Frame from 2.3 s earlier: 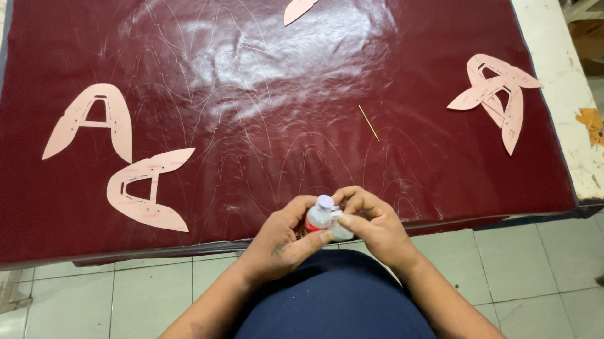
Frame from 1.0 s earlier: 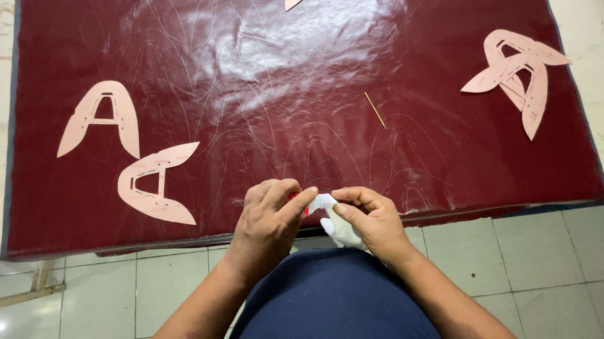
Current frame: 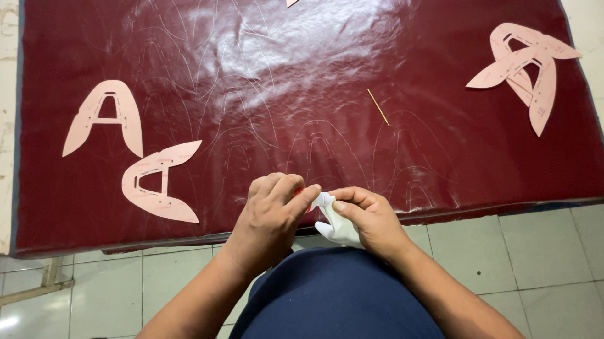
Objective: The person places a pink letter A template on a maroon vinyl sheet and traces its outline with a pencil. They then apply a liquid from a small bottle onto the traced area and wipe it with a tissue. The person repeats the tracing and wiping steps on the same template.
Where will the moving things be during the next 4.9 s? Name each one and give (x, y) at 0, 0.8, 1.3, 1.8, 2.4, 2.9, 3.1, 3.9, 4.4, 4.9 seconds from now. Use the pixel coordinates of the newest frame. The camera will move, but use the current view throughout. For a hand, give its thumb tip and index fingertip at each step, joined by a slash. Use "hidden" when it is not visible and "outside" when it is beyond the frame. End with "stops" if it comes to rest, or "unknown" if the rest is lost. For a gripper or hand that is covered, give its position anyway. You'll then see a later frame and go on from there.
small plastic bottle with red label: (311, 200) hidden hidden (302, 195) (253, 184) stops
white wiping cloth: (340, 227) (332, 229) (332, 230) (337, 228) (377, 138) (370, 135) (351, 138) (348, 141) (365, 136) (367, 136)
left hand: (299, 210)/(317, 188) (307, 212)/(318, 186) (305, 214)/(317, 189) (297, 209)/(302, 183) (270, 183)/(247, 168) stops
right hand: (338, 203)/(328, 198) (327, 204)/(317, 201) (327, 205)/(317, 201) (336, 203)/(328, 200) (328, 137)/(327, 129) (309, 128)/(304, 123) (306, 139)/(300, 135) (305, 149)/(300, 149) (304, 140)/(299, 138) (312, 129)/(308, 127)

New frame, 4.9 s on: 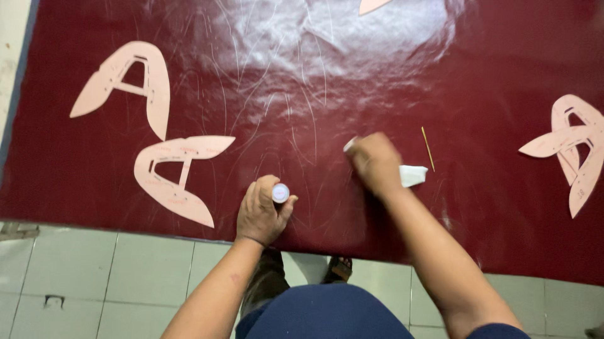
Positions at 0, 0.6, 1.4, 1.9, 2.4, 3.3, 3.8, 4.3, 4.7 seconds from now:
white wiping cloth: (408, 175) (393, 184) (386, 185) (382, 206) (378, 206) (375, 217) (374, 218) (396, 229) (386, 201)
right hand: (351, 151)/(347, 148) (334, 183)/(327, 177) (331, 185)/(325, 181) (324, 205)/(318, 202) (323, 213)/(318, 207) (320, 228)/(315, 222) (318, 230)/(315, 225) (331, 221)/(328, 217) (381, 166)/(383, 160)

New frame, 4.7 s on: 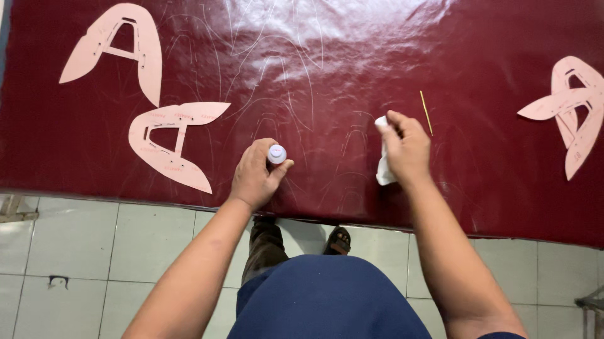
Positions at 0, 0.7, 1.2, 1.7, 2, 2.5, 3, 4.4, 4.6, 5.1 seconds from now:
small plastic bottle with red label: (276, 156) (314, 182) (314, 182) (314, 182) (294, 170) (284, 175) stops
white wiping cloth: (384, 167) (348, 215) (333, 220) (332, 221) (369, 209) (407, 174) (403, 177) (395, 183) (407, 178) (420, 172)
left hand: (291, 164)/(276, 145) (308, 195)/(315, 168) (307, 184)/(322, 171) (306, 185)/(321, 171) (302, 183)/(294, 162) (298, 182)/(281, 163) stops
right hand: (379, 131)/(381, 125) (342, 185)/(335, 180) (338, 188)/(329, 181) (336, 187)/(328, 182) (354, 169)/(350, 163) (350, 140)/(349, 137) (346, 163)/(342, 158) (344, 175)/(340, 174) (383, 136)/(382, 132) (368, 144)/(366, 139)

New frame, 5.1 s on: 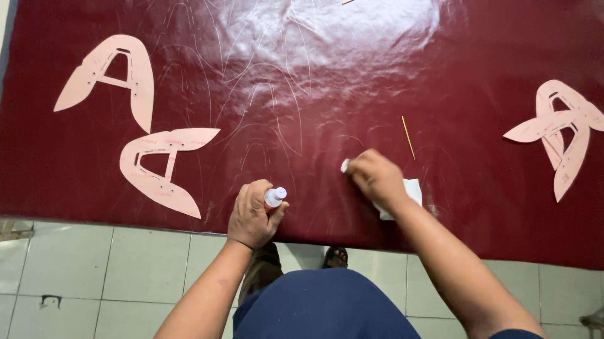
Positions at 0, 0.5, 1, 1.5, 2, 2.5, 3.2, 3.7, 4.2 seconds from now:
white wiping cloth: (409, 193) (396, 179) (395, 180) (430, 192) (430, 196) (435, 217) (405, 237) (396, 243) (398, 208)
right hand: (357, 165)/(355, 160) (343, 148)/(342, 141) (346, 142)/(343, 137) (373, 166)/(372, 161) (372, 172)/(372, 167) (377, 191)/(377, 185) (383, 191)/(384, 187) (380, 193)/(382, 189) (373, 158)/(373, 154)

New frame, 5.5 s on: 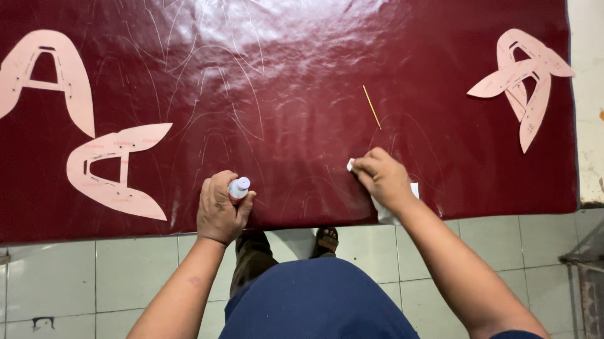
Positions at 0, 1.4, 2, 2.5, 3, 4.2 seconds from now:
small plastic bottle with red label: (238, 190) (238, 190) (239, 189) (239, 188) (224, 175) (218, 160)
white wiping cloth: (388, 208) (369, 207) (377, 213) (375, 212) (450, 120) (450, 120)
thin yellow marking pen: (372, 107) (372, 107) (372, 107) (372, 107) (363, 90) hidden
pink A-shaped template: (124, 169) (124, 169) (124, 169) (124, 169) (124, 169) (64, 213)
left hand: (255, 193)/(234, 176) (256, 194)/(234, 175) (256, 193)/(235, 175) (256, 192)/(236, 175) (248, 174)/(222, 156) (118, 225)/(118, 211)
right hand: (356, 177)/(354, 172) (333, 176)/(331, 171) (339, 177)/(336, 172) (347, 176)/(344, 168) (363, 110)/(366, 86) (212, 172)/(212, 142)

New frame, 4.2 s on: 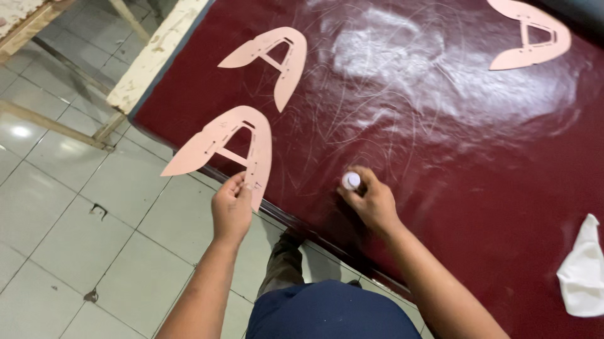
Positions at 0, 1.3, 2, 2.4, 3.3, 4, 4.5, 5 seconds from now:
small plastic bottle with red label: (351, 183) (318, 137) stops
thin yellow marking pen: hidden hidden hidden hidden (453, 278) (465, 281) (458, 282) (460, 282)
pink A-shaped template: (232, 156) (456, 226) (483, 225) (449, 239) (427, 228) stops
left hand: (247, 185)/(251, 175) (365, 224)/(374, 210) (364, 220)/(374, 206) (367, 216)/(375, 197) (364, 218)/(382, 213) (366, 225)/(380, 213) (366, 221)/(380, 212) (368, 227)/(381, 213)
right hand: (337, 188)/(350, 165) (473, 271)/(471, 264) (502, 278)/(507, 271) (453, 257)/(474, 248) (443, 277)/(450, 259) (454, 282)/(454, 263) (439, 280)/(450, 261) (440, 279)/(451, 259)

